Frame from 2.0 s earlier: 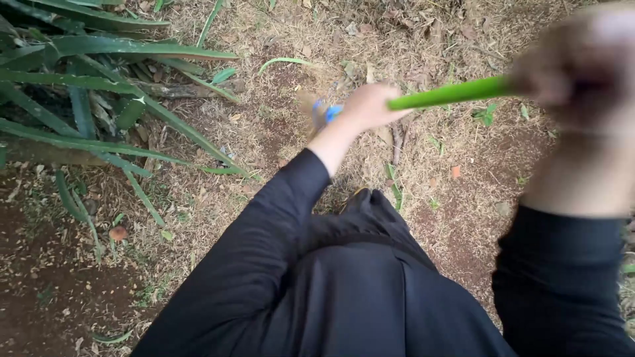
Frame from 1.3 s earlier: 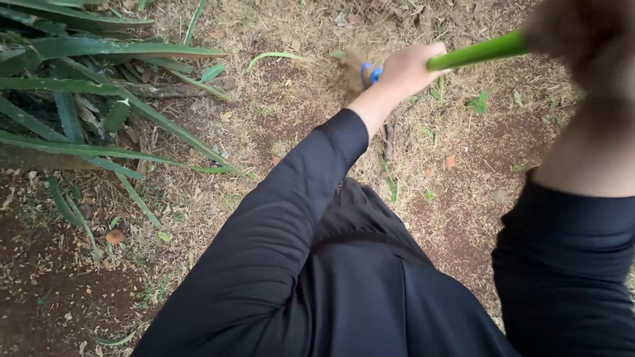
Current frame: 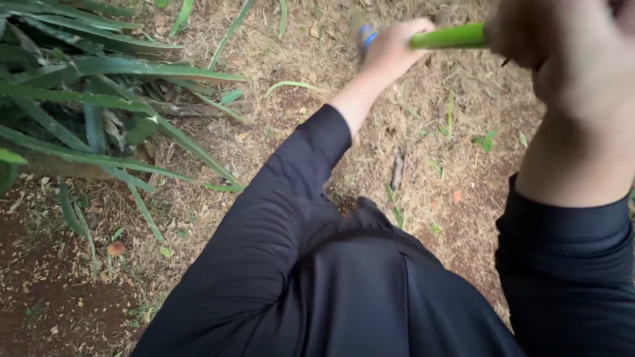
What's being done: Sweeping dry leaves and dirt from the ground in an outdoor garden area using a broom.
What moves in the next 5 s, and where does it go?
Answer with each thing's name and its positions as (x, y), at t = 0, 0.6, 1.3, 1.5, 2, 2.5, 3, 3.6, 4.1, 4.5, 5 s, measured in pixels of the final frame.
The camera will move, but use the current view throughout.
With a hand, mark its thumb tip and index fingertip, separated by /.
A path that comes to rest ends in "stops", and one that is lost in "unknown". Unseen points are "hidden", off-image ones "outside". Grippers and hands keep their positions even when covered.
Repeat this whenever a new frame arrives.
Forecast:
broom with green handle: (419, 42) outside outside outside outside outside outside outside outside (495, 168) (404, 306)
left hand: (434, 34)/(430, 45) (316, 14)/(315, 21) outside outside outside outside outside outside (423, 11)/outside (489, 185)/(502, 174) (386, 314)/(397, 324)
right hand: outside/(505, 34) outside outside outside outside outside outside outside outside unknown

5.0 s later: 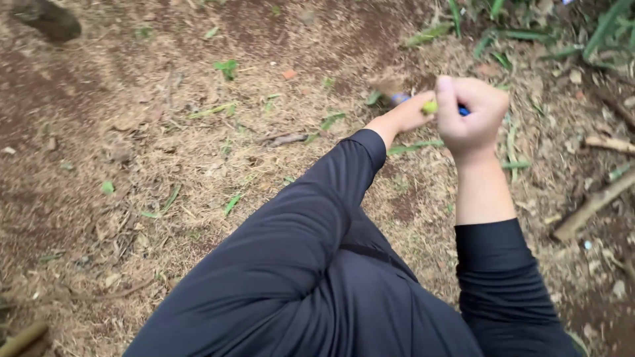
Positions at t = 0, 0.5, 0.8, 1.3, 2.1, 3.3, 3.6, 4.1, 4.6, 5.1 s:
broom with green handle: (428, 108) (402, 138) (333, 146) (189, 162) (319, 105) outside outside outside outside outside
short thick brown stick: (288, 139) (288, 139) (232, 161) hidden hidden hidden hidden hidden hidden hidden
left hand: (435, 113)/(440, 99) (411, 143)/(407, 139) (350, 148)/(351, 147) (229, 154)/(228, 157) (341, 99)/(344, 95) outside outside outside outside outside
right hand: (445, 77)/(446, 116) (493, 117)/(467, 149) (422, 126)/(406, 148) (175, 101)/(197, 138) (314, 120)/(307, 139) outside outside outside outside outside

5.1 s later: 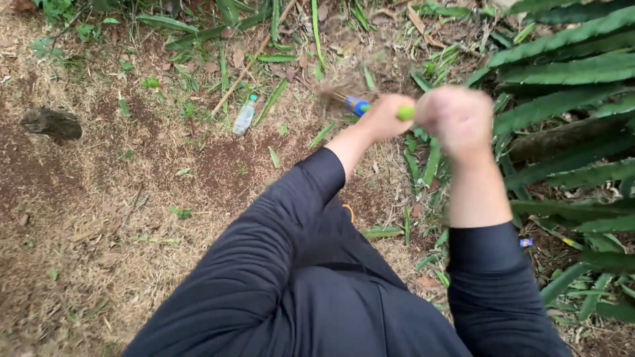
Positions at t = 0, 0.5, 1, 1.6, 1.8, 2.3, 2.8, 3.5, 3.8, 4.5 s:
broom with green handle: (403, 113) (445, 60) (446, 60) (366, 125) (328, 163) (243, 281) (372, 265) (431, 289) (362, 308) (218, 305)
left hand: (412, 120)/(416, 108) (443, 75)/(436, 70) (450, 66)/(443, 75) (379, 125)/(374, 124) (351, 153)/(346, 154) (274, 252)/(272, 251) (392, 235)/(389, 232) (442, 271)/(431, 269) (376, 284)/(371, 276) (253, 266)/(251, 264)
right hand: (435, 93)/(423, 123) (504, 48)/(495, 88) outside/(606, 23) (387, 99)/(383, 137) (347, 147)/(349, 180) (285, 308)/(287, 329) outside outside outside outside

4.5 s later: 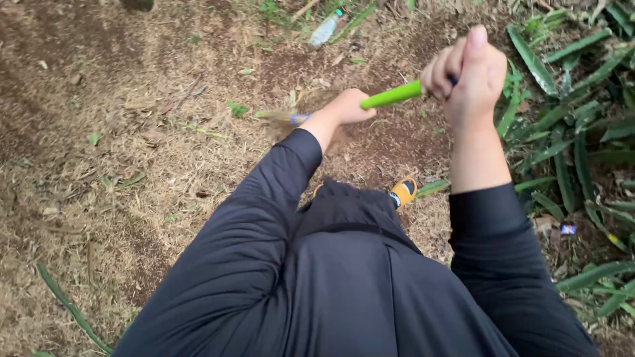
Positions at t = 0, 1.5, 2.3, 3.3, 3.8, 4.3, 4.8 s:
broom with green handle: (371, 102) outside outside outside outside outside outside
left hand: (372, 112)/(367, 114) outside outside outside outside outside outside
right hand: (481, 36)/(458, 82) outside outside outside outside outside outside

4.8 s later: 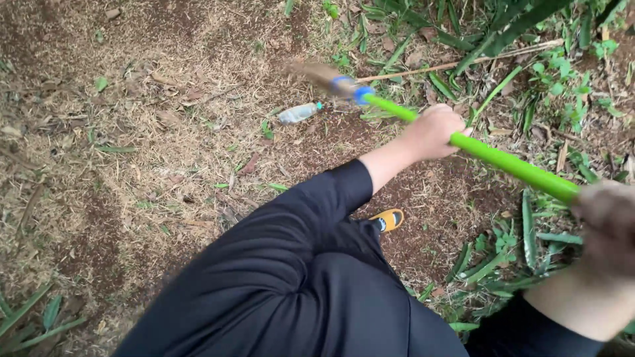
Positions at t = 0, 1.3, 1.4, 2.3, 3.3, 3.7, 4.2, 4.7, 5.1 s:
broom with green handle: (458, 141) outside outside outside outside outside outside outside outside
left hand: (461, 132)/(449, 139) (455, 13)/(449, 1) outside outside outside outside outside outside outside
right hand: (588, 214)/(592, 221) outside outside outside outside outside outside outside outside

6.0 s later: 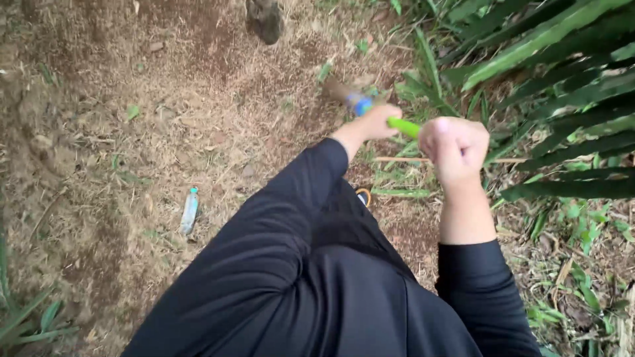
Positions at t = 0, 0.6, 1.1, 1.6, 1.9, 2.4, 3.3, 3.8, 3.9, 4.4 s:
broom with green handle: (396, 123) (418, 142) (330, 137) (273, 125) (225, 134) (257, 46) outside outside outside outside
left hand: (397, 126)/(394, 125) (426, 145)/(417, 145) (348, 136)/(343, 138) (297, 122)/(294, 125) (256, 133)/(256, 134) (309, 49)/(289, 48) outside outside outside outside
right hand: (446, 124)/(437, 151) (489, 179)/(486, 202) (490, 139)/(468, 174) (285, 100)/(296, 133) (235, 77)/(249, 120) outside/(307, 9) outside outside outside outside

